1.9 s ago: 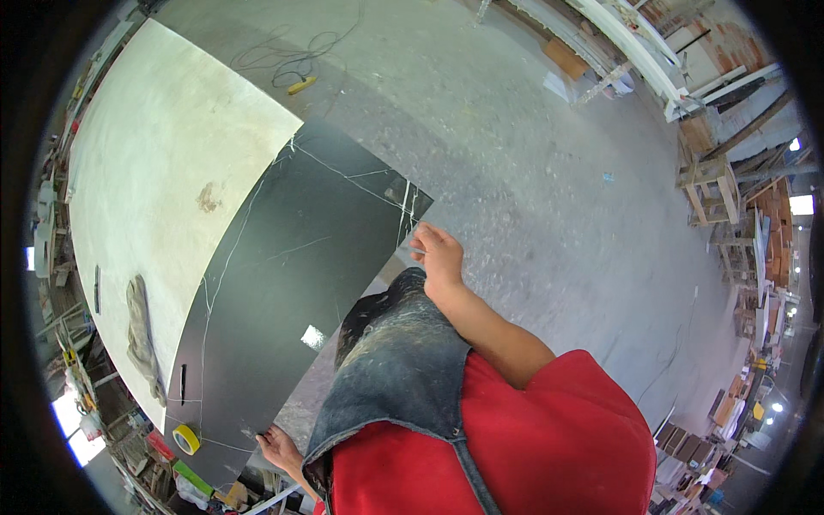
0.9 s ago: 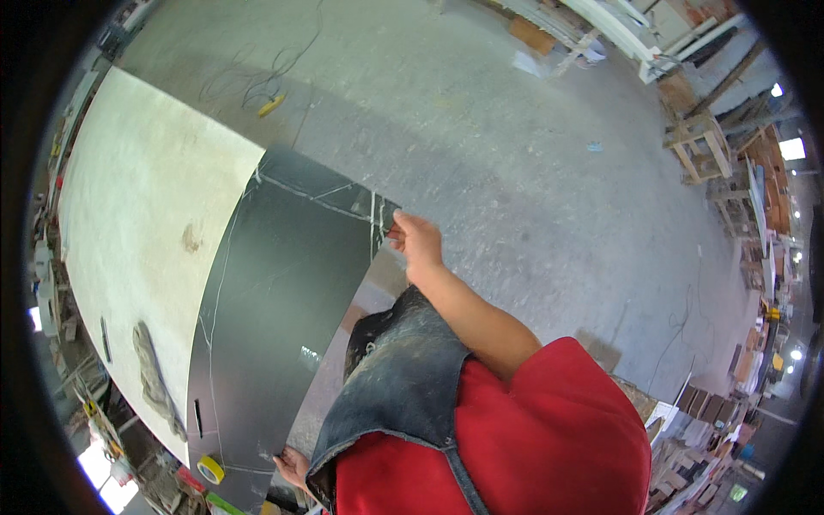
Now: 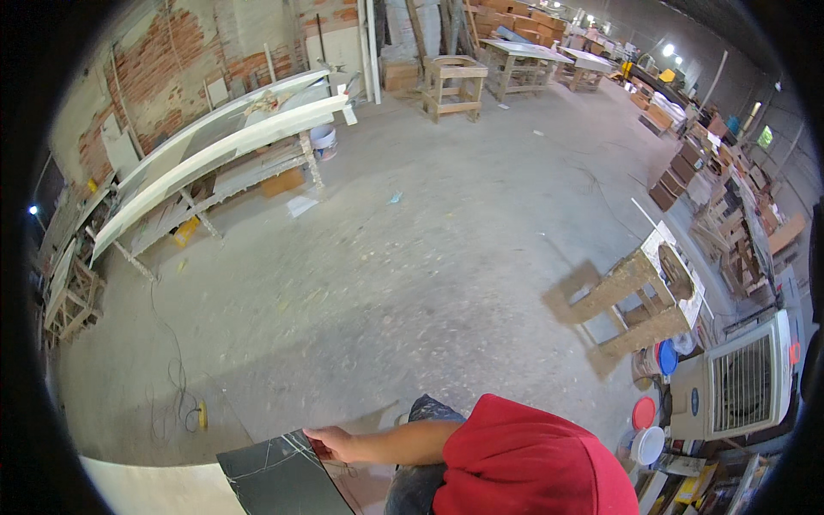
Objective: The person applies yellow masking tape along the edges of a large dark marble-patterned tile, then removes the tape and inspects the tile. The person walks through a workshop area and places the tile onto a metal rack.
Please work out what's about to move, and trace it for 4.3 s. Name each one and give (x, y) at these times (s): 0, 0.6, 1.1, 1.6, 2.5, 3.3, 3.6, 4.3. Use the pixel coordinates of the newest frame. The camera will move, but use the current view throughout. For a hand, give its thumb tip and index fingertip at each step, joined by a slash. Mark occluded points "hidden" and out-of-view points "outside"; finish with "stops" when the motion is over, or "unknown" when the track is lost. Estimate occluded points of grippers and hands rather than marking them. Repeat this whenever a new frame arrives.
left hand: outside/(310, 510) outside outside outside (349, 505)/(349, 498) (351, 506)/(352, 498) outside outside
right hand: (304, 426)/(304, 438) (320, 438)/(322, 444) (321, 433)/(323, 433) (319, 445)/(322, 447) (322, 452)/(319, 452) (320, 440)/(315, 440) (321, 438)/(318, 437) (312, 402)/(314, 400)

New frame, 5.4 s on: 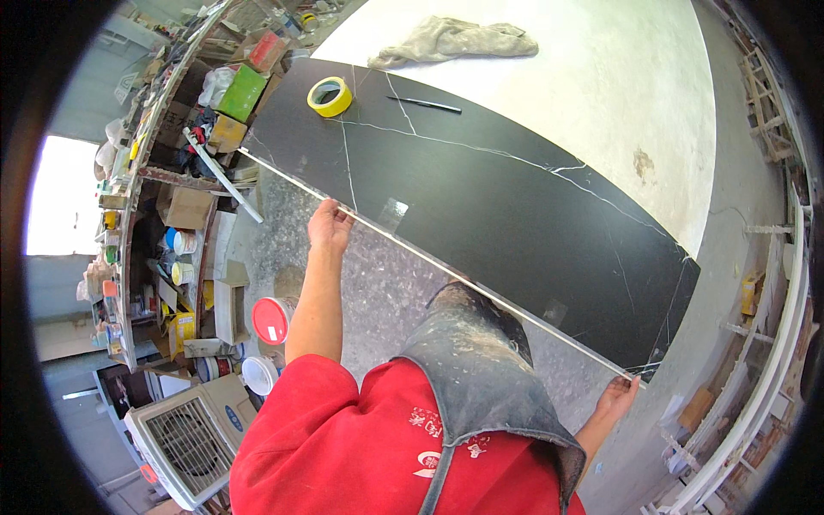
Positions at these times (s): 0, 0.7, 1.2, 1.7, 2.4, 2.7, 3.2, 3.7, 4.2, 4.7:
long thin dark tile strip with a pale edge: (442, 267) (439, 264) (381, 232) (368, 223) (370, 224) (367, 223) (377, 231) (419, 260) (468, 289) (452, 288)
left hand: (334, 199)/(332, 199) (323, 193)/(322, 194) (260, 161)/(261, 162) (262, 162)/(263, 162) (263, 164)/(265, 163) (264, 164)/(266, 164) (295, 185)/(302, 188) (284, 182)/(291, 189) (332, 201)/(343, 213) (341, 219)/(349, 230)
right hand: (639, 378)/(633, 377) (640, 376)/(634, 376) (642, 382)/(636, 378) (626, 371)/(621, 360) (624, 371)/(620, 359) (625, 371)/(619, 359) (625, 374)/(621, 362) (610, 370)/(605, 364) (599, 360)/(589, 358) (589, 356)/(582, 353)

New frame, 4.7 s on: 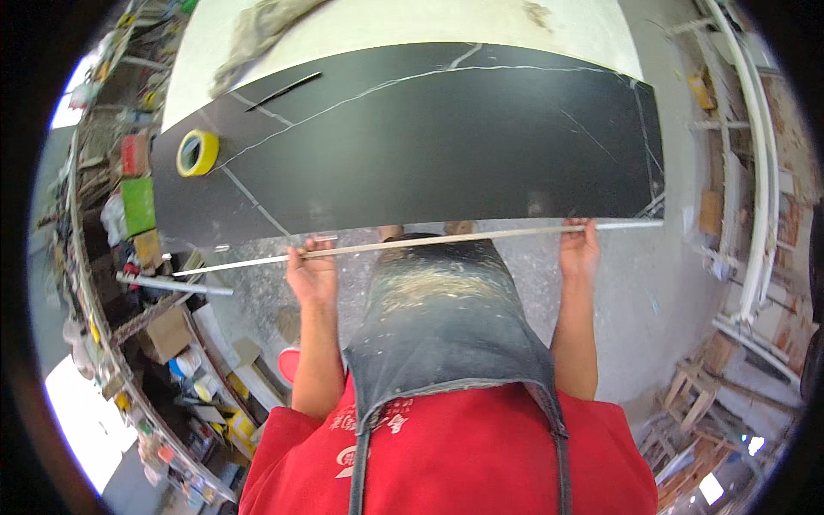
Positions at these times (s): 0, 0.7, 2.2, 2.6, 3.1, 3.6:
long thin dark tile strip with a pale edge: (425, 241) (475, 226) (426, 159) (445, 144) (477, 144) (503, 142)
left hand: (285, 249)/(298, 254) (269, 245)/(283, 247) (275, 153)/(281, 154) (274, 150)/(289, 153) (279, 185)/(289, 192) (461, 161)/(458, 167)
right hand: (593, 222)/(585, 223) (627, 215)/(625, 217) (672, 172)/(667, 172) (668, 167)/(662, 169) (641, 154)/(638, 161) (633, 277)/(639, 275)

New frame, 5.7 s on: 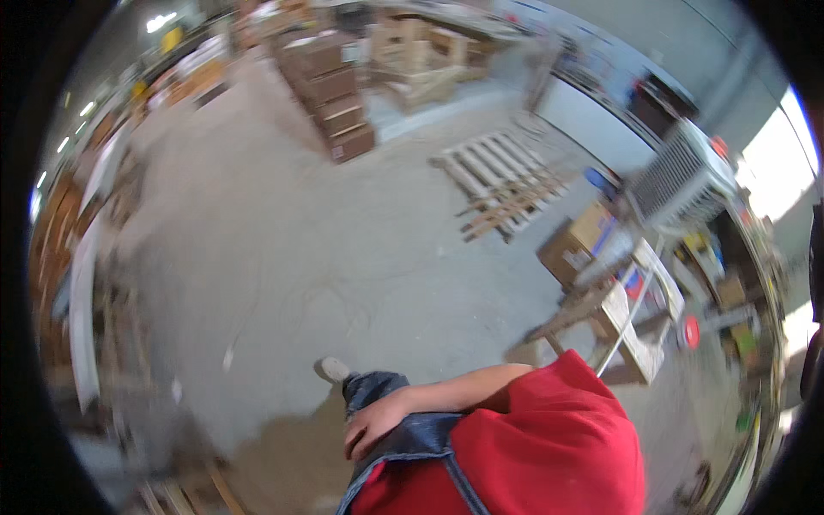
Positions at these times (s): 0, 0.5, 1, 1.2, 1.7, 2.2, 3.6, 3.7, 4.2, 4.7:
left hand: (362, 485)/(365, 488) (208, 249)/(208, 249) (203, 260)/(206, 267) (208, 263)/(210, 268) (197, 108)/(198, 112) (205, 154)/(206, 155) (174, 105)/(175, 107) (169, 100)/(170, 102) (167, 115)/(167, 117) (145, 115)/(145, 116)
right hand: (362, 459)/(352, 458) (229, 255)/(230, 267) (207, 155)/(207, 165) (214, 135)/(213, 144) (214, 100)/(215, 107) (216, 84)/(217, 89) (208, 84)/(208, 86) (206, 86)/(206, 86) (182, 91)/(182, 93) (166, 101)/(167, 102)

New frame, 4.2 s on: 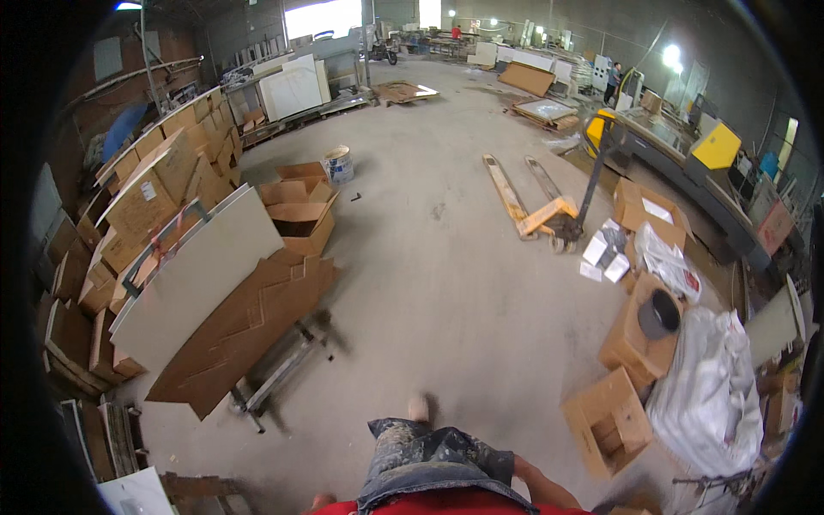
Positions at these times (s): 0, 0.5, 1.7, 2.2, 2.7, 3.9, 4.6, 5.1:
left hand: (342, 491)/(337, 491) (390, 263)/(386, 267) (436, 108)/(435, 112) (436, 128)/(435, 130) (462, 85)/(461, 88) (485, 71)/(485, 73) (500, 81)/(500, 82) (522, 77)/(521, 77)
right hand: (493, 464)/(488, 461) (487, 308)/(486, 311) (489, 156)/(489, 161) (500, 140)/(501, 143) (498, 111)/(498, 113) (508, 87)/(508, 88) (530, 82)/(530, 84) (539, 89)/(539, 90)

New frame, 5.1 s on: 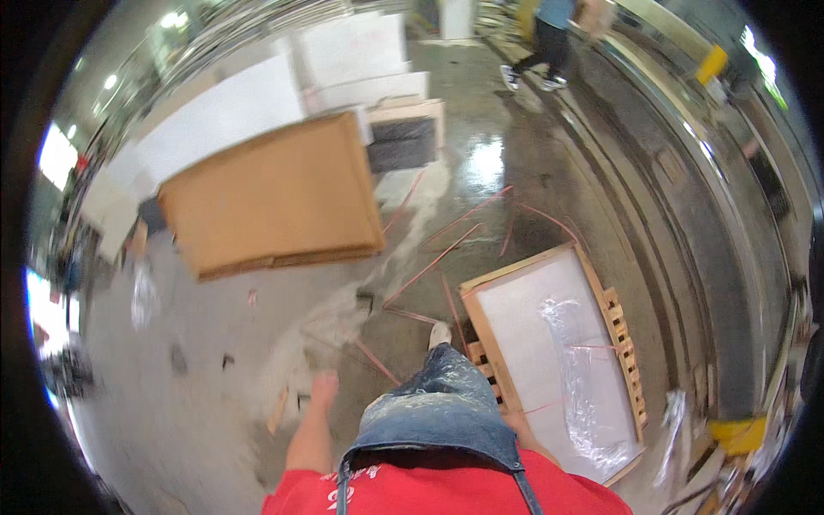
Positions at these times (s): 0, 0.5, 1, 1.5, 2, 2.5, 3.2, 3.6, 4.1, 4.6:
left hand: (339, 385)/(337, 383) (378, 300)/(377, 308) (438, 106)/(437, 111) (454, 100)/(454, 106) (446, 40)/(444, 43) (428, 41)/(428, 43) (387, 20)/(388, 21) (391, 19)/(390, 20) (377, 16)/(376, 17) outside/(372, 0)
right hand: (497, 408)/(497, 411) (541, 261)/(540, 266) (543, 227)/(541, 232) (557, 108)/(557, 110) (522, 90)/(524, 93) (499, 53)/(501, 53) (461, 39)/(463, 42) (447, 25)/(448, 26) outside outside

